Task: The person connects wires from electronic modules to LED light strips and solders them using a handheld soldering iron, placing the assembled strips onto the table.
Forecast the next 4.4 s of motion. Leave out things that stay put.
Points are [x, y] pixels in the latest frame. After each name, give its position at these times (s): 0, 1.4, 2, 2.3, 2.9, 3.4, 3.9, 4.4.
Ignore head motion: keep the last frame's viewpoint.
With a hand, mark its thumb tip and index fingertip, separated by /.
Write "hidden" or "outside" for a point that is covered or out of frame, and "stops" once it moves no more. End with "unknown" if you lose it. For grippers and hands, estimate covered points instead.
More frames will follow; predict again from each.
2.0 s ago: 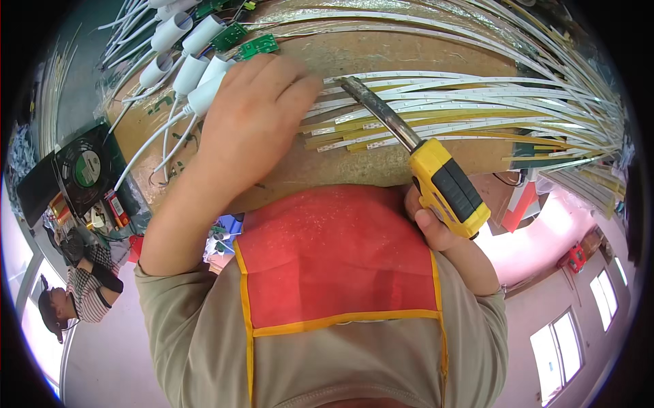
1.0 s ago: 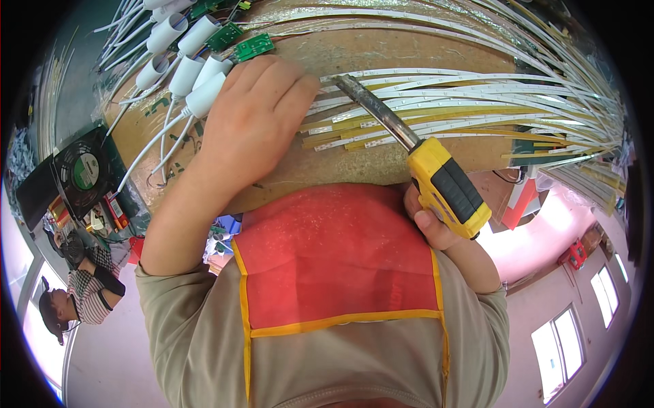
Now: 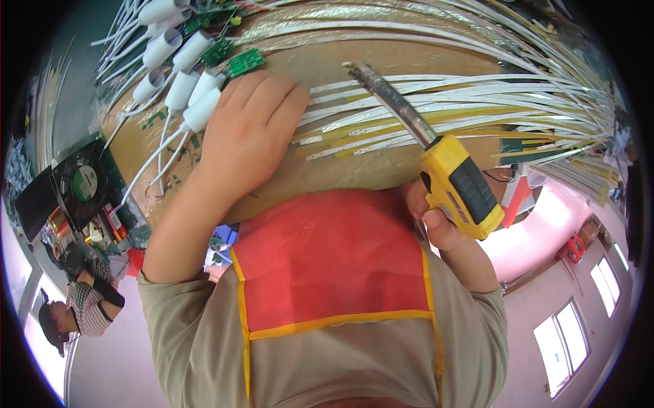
yellow soldering gun: [446, 163] [420, 169] [425, 171] [424, 170] [423, 168] stops
right hand: [418, 211]/[416, 194] [404, 221]/[409, 210] [403, 220]/[405, 207] [405, 219]/[406, 206] [403, 216]/[405, 206] [403, 213]/[403, 194] stops

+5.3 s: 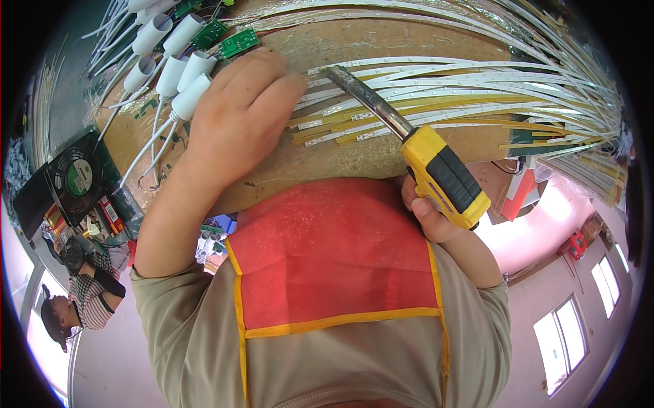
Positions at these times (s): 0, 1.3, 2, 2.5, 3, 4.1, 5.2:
right hand: [405, 203]/[406, 179] [402, 204]/[403, 180] [397, 207]/[402, 201] [404, 208]/[408, 196] [406, 204]/[407, 185] [404, 201]/[405, 179] [403, 203]/[406, 195]

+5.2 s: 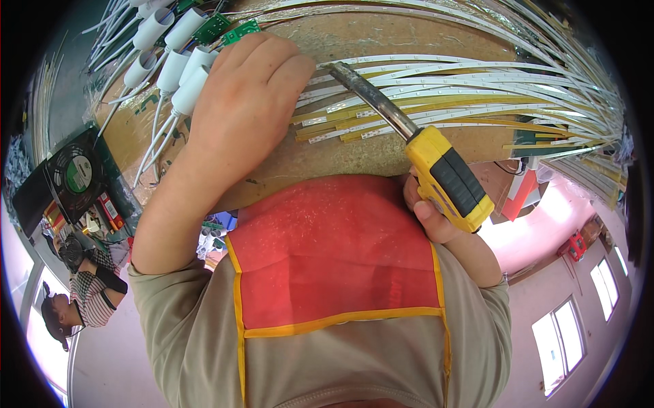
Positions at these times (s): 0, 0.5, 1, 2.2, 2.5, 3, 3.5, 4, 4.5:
yellow soldering gun: [429, 154] [441, 158] [502, 125] [505, 125] [506, 125] [507, 134] [501, 130] stops
white cap module with green board: [190, 92] [190, 92] [189, 91] [190, 95] [199, 98] [173, 32] hidden outside hidden
white LED strip: [446, 58] [446, 58] [446, 58] [446, 58] [448, 54] outside outside outside hidden
left hand: [288, 75]/[305, 67] [288, 77]/[304, 67] [289, 76]/[304, 66] [289, 81]/[305, 68] [227, 106]/[238, 72] [194, 42]/[202, 11] unknown
right hand: [407, 202]/[409, 193] [409, 207]/[411, 197] [469, 187]/[460, 116] unknown

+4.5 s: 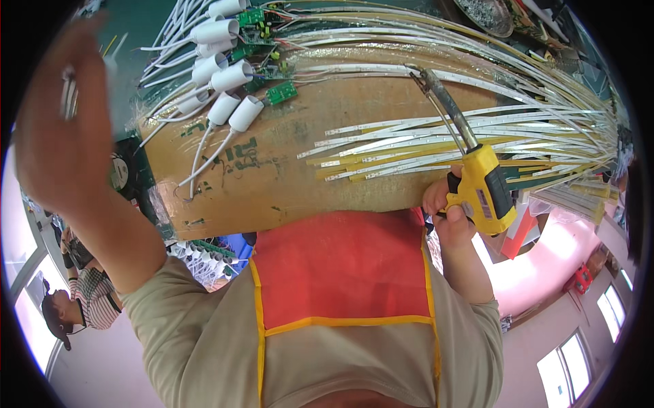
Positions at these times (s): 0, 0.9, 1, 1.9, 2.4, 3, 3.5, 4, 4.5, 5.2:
yellow soldering gun: [479, 166] [423, 201] stops
white cap module with green board: [69, 94] [225, 155] [225, 155] [225, 151] stops
left hand: [99, 47]/[104, 17] [294, 155]/[309, 141] [294, 154]/[309, 140] [301, 135]/[316, 127] [299, 140]/[318, 128] [299, 140]/[318, 128] [299, 141]/[318, 128] [300, 141]/[318, 128] [299, 141]/[318, 128] [301, 142]/[313, 135]
right hand: [452, 213]/[449, 161] [400, 245]/[412, 241] [401, 245]/[413, 240] [402, 238]/[409, 233] [402, 238]/[406, 230] [407, 241]/[410, 231] [410, 239]/[412, 230] [406, 241]/[412, 234] [407, 237]/[409, 227] [406, 237]/[407, 216]

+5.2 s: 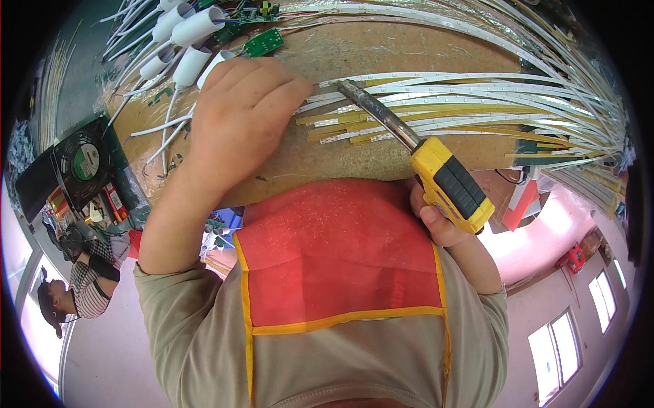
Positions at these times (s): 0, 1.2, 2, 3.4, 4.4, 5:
right hand: [413, 209]/[414, 184] [414, 209]/[415, 187] [407, 215]/[403, 192] [418, 215]/[419, 199] [415, 215]/[419, 204] [409, 214]/[417, 211]

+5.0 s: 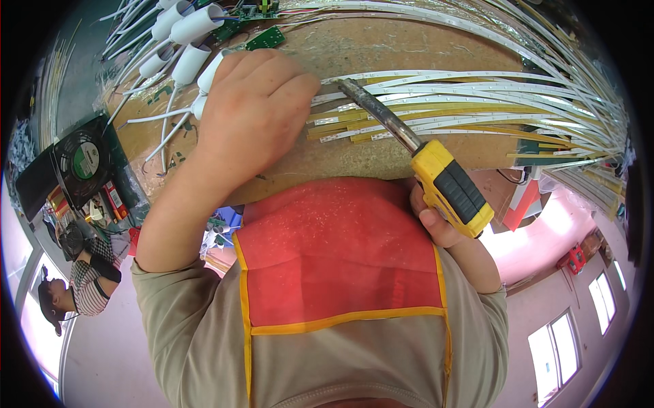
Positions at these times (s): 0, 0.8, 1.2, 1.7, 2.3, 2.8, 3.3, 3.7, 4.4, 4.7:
yellow soldering gun: [434, 165] [434, 163] [510, 141] [515, 129] [519, 126] [517, 129] [526, 137] [524, 138] stops
white cap module with green board: [199, 107] [201, 107] [201, 107] [201, 106] [205, 108] [193, 106] [132, 20] outside stops
white LED strip: [452, 72] [452, 72] [452, 72] [452, 72] [452, 72] [471, 74] [471, 5] outside stops
white LED strip: hidden hidden hidden hidden hidden [461, 84] [461, 84] [461, 84] [473, 57] [481, 54]
left hand: [300, 92]/[312, 83] [301, 91]/[311, 82] [302, 91]/[313, 81] [303, 91]/[312, 81] [303, 92]/[310, 83] [251, 118]/[263, 87] outside [299, 55]/[318, 32] [321, 80]/[326, 66] [321, 74]/[326, 54]
right hand: [409, 213]/[418, 210] [410, 211]/[417, 206] [476, 202]/[468, 135] [484, 189]/[473, 114] [489, 184]/[478, 113] [488, 186]/[477, 116] [499, 188]/[484, 120] [497, 190]/[484, 122] [495, 192]/[484, 124] [491, 189]/[479, 122]

